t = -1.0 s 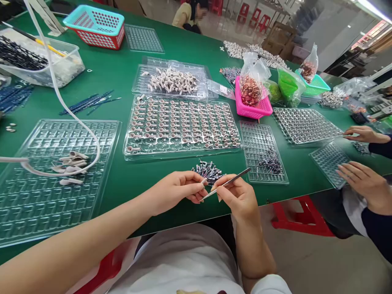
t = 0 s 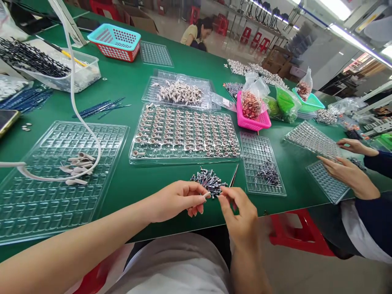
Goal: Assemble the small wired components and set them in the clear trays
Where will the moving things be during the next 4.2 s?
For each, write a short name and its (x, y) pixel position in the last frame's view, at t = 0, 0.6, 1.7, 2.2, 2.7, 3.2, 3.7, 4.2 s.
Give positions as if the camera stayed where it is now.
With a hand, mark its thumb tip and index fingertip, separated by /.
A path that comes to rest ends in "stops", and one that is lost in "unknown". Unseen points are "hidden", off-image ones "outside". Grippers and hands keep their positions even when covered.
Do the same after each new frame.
white earbud shell: (207, 195) (208, 195) (213, 194) (195, 200) (78, 166) hidden hidden hidden
white earbud shell: (138, 154) (138, 154) (138, 154) (138, 154) (138, 154) (142, 153) (195, 182) (204, 182)
left hand: (211, 198)/(210, 201) (206, 200)/(210, 194) (206, 193)/(203, 192) (192, 206)/(193, 197) (90, 168)/(88, 159) (139, 151)/(134, 157) (196, 181)/(192, 184) (205, 180)/(205, 181)
right hand: (223, 198)/(220, 190) (215, 198)/(213, 201) (221, 198)/(219, 199) unknown

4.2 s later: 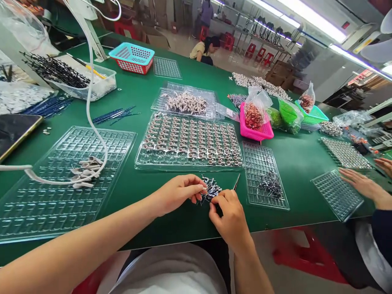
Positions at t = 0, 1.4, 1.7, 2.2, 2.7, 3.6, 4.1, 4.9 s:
white earbud shell: (204, 190) (206, 199) (208, 198) (206, 203) (207, 201) hidden hidden (206, 195)
small dark wired component: (212, 202) (212, 205) (212, 204) (209, 204) (213, 206) (219, 209) (222, 205) (222, 205)
left hand: (205, 188)/(205, 190) (209, 200)/(204, 207) (211, 200)/(204, 209) (211, 201)/(201, 208) (206, 201)/(205, 207) (202, 207)/(197, 217) (200, 194)/(209, 195) (210, 197)/(216, 194)
right hand: (216, 203)/(212, 206) (215, 209)/(213, 208) (216, 208)/(214, 207) (213, 210)/(211, 208) (217, 209)/(214, 209) (223, 205)/(220, 216) (226, 205)/(222, 206) (225, 208)/(225, 204)

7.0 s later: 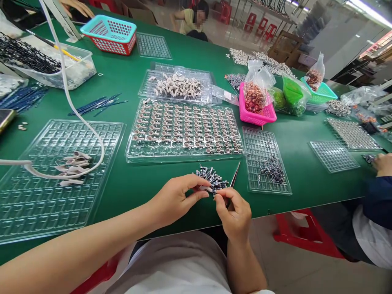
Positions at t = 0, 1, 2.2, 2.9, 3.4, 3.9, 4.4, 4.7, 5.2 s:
white earbud shell: (207, 189) (209, 191) (210, 195) (212, 195) (213, 194) (213, 195) (211, 196) (194, 195) (70, 166)
left hand: (205, 191)/(210, 187) (205, 194)/(211, 189) (208, 199)/(214, 196) (209, 203)/(214, 191) (205, 193)/(209, 194) (204, 191)/(209, 199) (209, 199)/(212, 193) (189, 197)/(194, 190) (86, 165)/(85, 154)
right hand: (218, 197)/(216, 196) (216, 196)/(213, 194) (216, 201)/(214, 198) (217, 199)/(217, 203) (220, 197)/(220, 203) (220, 198)/(221, 205) (219, 199)/(218, 205) (214, 203)/(213, 198) (214, 203)/(211, 197)

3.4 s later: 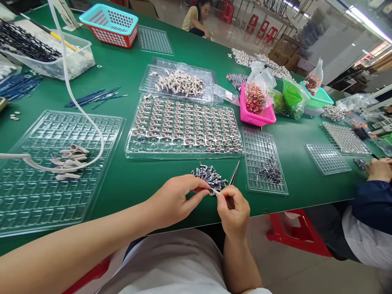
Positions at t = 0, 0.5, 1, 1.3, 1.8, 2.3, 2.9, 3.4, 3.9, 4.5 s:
white earbud shell: (214, 192) (214, 194) (212, 193) (198, 189) (75, 159) (60, 171) (39, 189) stops
white earbud shell: hidden hidden hidden hidden hidden (152, 136) (203, 182) (199, 180) (205, 192) (205, 190)
small dark wired component: hidden hidden hidden hidden hidden hidden hidden (219, 195) (210, 194) (209, 193)
left hand: (205, 191)/(209, 192) (205, 188)/(209, 196) (210, 196)/(212, 191) (191, 194)/(195, 187) (84, 159)/(83, 148) (154, 135)/(150, 139) (202, 181)/(204, 175) (200, 182)/(203, 179) (210, 194)/(203, 201) (209, 189)/(201, 197)
right hand: (219, 196)/(220, 201) (220, 196)/(220, 203) (218, 197)/(218, 204) (214, 201)/(213, 196) (214, 201)/(211, 195) (214, 199)/(211, 196) (226, 199)/(223, 199) (223, 198)/(221, 200) (216, 198)/(214, 197) (214, 198)/(212, 197)

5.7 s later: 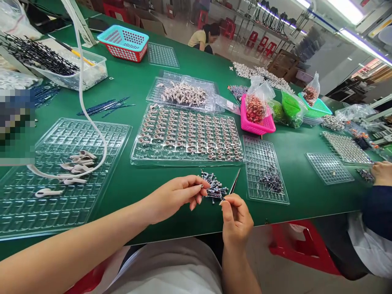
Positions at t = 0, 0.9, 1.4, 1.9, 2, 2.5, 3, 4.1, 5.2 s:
white earbud shell: (202, 187) (203, 189) (206, 190) (208, 195) (208, 196) (207, 198) (209, 199) (210, 202) (213, 201)
small dark wired component: (222, 201) (214, 199) (213, 198) (211, 198) (211, 199) hidden hidden hidden hidden
left hand: (206, 189)/(210, 189) (209, 189)/(211, 189) (204, 192)/(212, 190) (203, 198)/(212, 195) (203, 198)/(212, 195) (202, 200)/(212, 195) (205, 201)/(216, 194) (205, 205)/(218, 199) (206, 202)/(209, 202)
right hand: (225, 203)/(223, 203) (217, 206)/(217, 204) (217, 205)/(216, 205) (214, 204)/(212, 205) (214, 204)/(211, 205) (211, 204)/(208, 203) (212, 207)/(211, 201) (213, 207)/(211, 206) (220, 203)/(218, 207)

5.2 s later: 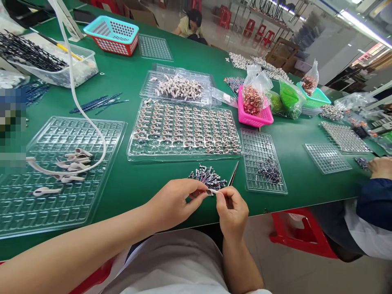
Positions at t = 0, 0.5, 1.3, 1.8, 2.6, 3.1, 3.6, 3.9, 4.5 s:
white earbud shell: (211, 192) (192, 193) hidden hidden (25, 176) stops
white earbud shell: hidden hidden hidden (138, 134) (199, 181) (202, 180) (204, 192) stops
small dark wired component: hidden hidden hidden hidden (217, 190) (213, 193) (208, 195) stops
left hand: (205, 194)/(208, 194) (184, 187)/(187, 188) (135, 140)/(136, 141) (144, 136)/(140, 140) (205, 181)/(204, 183) (207, 179)/(204, 187) (209, 192)/(200, 199) stops
right hand: (219, 194)/(217, 198) (215, 194)/(213, 193) (215, 198)/(211, 195) (225, 200)/(220, 198) (222, 193)/(218, 194) (219, 198)/(215, 196) (212, 201)/(211, 197) (212, 201)/(212, 197) (211, 198)/(209, 195)

